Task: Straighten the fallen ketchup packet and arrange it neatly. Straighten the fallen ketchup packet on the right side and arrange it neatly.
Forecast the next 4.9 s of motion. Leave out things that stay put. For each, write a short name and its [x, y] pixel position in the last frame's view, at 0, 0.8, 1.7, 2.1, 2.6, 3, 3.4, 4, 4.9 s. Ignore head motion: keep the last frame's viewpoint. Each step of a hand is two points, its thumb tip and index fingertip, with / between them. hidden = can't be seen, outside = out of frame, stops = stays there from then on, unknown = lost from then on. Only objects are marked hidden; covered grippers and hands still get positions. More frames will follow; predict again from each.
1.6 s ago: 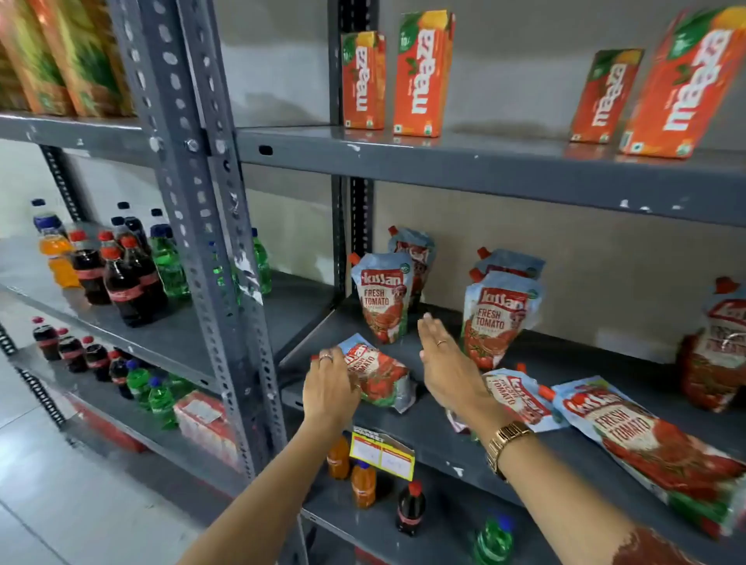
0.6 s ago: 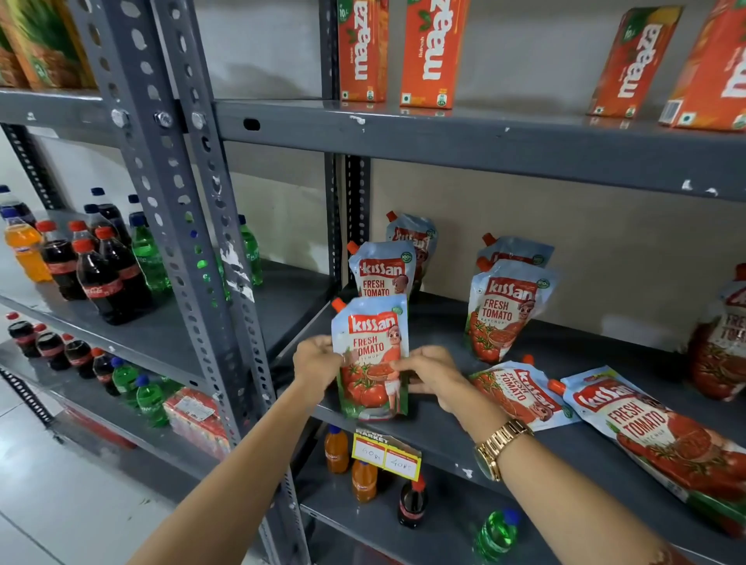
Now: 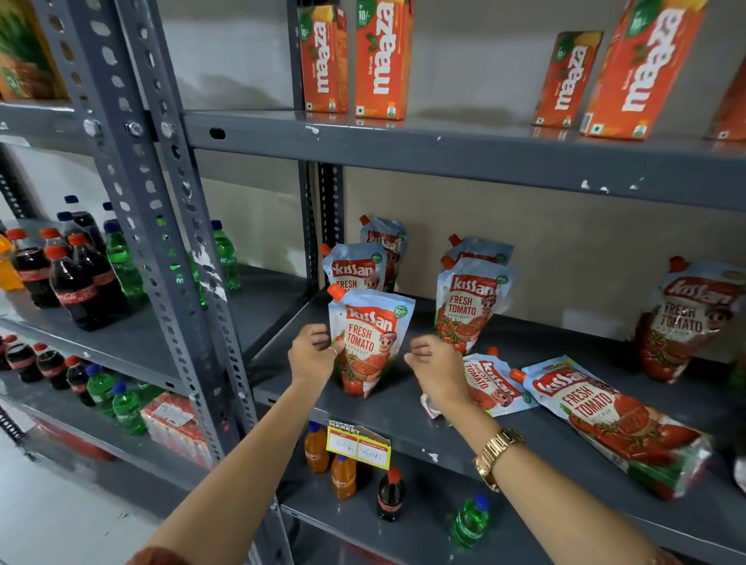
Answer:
small Kissan ketchup pouch: [490, 386] [472, 386] [475, 378] [485, 369] stops
large Kissan ketchup pouch: [615, 424] [615, 424] [615, 424] [615, 424] [615, 424] [615, 424] [614, 441] [619, 422] [648, 401]
left hand: [341, 342]/[325, 332] [448, 375]/[430, 356] [447, 383]/[450, 381] [458, 394]/[450, 376] [520, 406]/[506, 404] [597, 426]/[586, 426] [608, 438]/[567, 442] [619, 442]/[593, 401] [616, 356]/[624, 381]
right hand: [407, 355]/[410, 345] [494, 414]/[500, 422] [491, 397]/[502, 382] [506, 401]/[510, 379] [635, 401]/[620, 383] [689, 419]/[677, 403] [665, 433]/[675, 466] [664, 420]/[658, 401] outside

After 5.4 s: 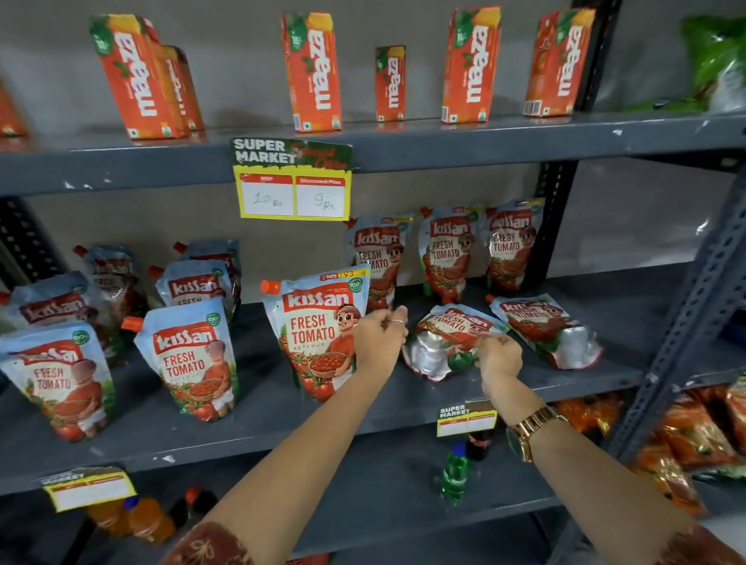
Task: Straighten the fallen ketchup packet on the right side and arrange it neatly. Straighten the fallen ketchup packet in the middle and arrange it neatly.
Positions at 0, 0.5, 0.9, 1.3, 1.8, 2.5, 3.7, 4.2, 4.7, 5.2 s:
large Kissan ketchup pouch: [452, 340] [453, 337] [445, 369] [444, 370] [450, 302] [458, 306] [468, 303] stops
large Kissan ketchup pouch: [548, 330] [548, 330] [548, 330] [548, 330] [548, 330] [548, 330] [543, 331] [557, 320] [597, 290] [581, 292]
left hand: [400, 308]/[408, 327] [434, 330]/[402, 318] [446, 356]/[414, 366] [408, 348]/[414, 356] [400, 304]/[410, 306] [409, 305]/[414, 312] [528, 325]/[519, 336] [539, 332]/[540, 315] [573, 301]/[563, 296] [559, 313]/[545, 309]
right hand: [482, 337]/[477, 338] [484, 335]/[483, 343] [474, 338]/[472, 347] [475, 338]/[474, 350] [488, 280]/[483, 286] [496, 283]/[491, 290] [560, 317]/[559, 329] [579, 315]/[569, 312] [627, 296]/[611, 288] [604, 319]/[587, 325]

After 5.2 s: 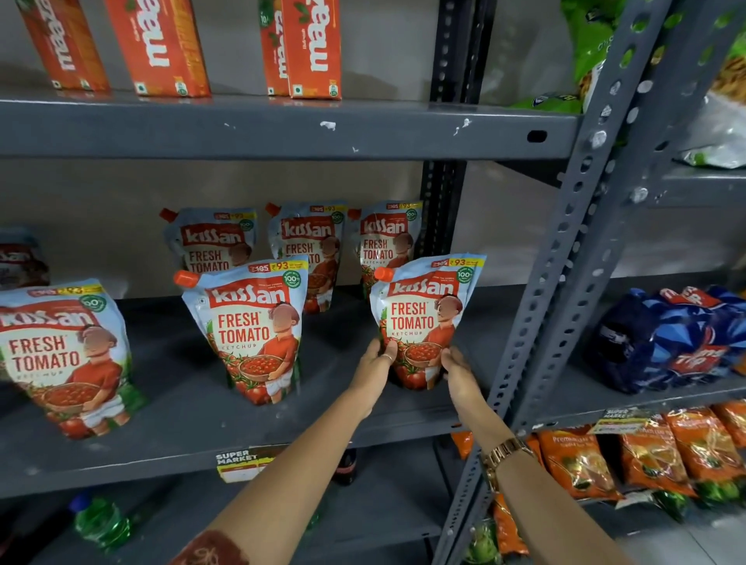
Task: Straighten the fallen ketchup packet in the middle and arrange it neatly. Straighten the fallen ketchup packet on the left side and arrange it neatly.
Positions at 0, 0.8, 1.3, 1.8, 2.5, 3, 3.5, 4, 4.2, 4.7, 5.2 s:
large Kissan ketchup pouch: [64, 359] [64, 359] [64, 359] [64, 359] [64, 359] [83, 356] [126, 353] [176, 346] [168, 346] [185, 355] [185, 355]
large Kissan ketchup pouch: [249, 331] [249, 331] [260, 331] [290, 334] [307, 338] stops
large Kissan ketchup pouch: [422, 319] [405, 326] stops
left hand: [395, 342]/[392, 334] [312, 358]/[323, 366] [241, 380]/[232, 358] [264, 394]/[262, 362] [151, 393]/[159, 376] [42, 403]/[18, 391] [83, 414]/[90, 384] [136, 405]/[137, 377] [121, 405]/[123, 379] outside outside
right hand: [446, 352]/[436, 355] [388, 362]/[386, 357] [279, 377]/[290, 359] [305, 385]/[318, 369] [251, 394]/[243, 386] [122, 434]/[155, 387] [140, 414]/[174, 386] [189, 403]/[210, 381] [192, 402]/[199, 385] [72, 431]/[74, 411] outside

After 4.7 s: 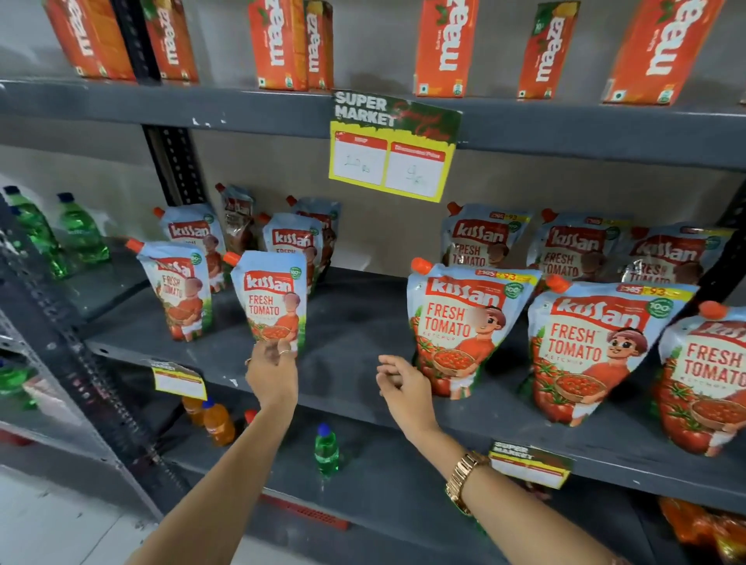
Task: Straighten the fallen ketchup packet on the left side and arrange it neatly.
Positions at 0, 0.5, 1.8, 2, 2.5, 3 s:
left hand: [275, 342]/[271, 342] [254, 324]/[252, 315] [155, 308]/[157, 306] [157, 306]/[153, 301] [142, 304]/[149, 296] [135, 305]/[143, 297]
right hand: [377, 375]/[374, 359] [297, 361]/[309, 326] [206, 332]/[208, 312] [197, 334]/[221, 306] [193, 338]/[203, 310] [185, 339]/[197, 308]

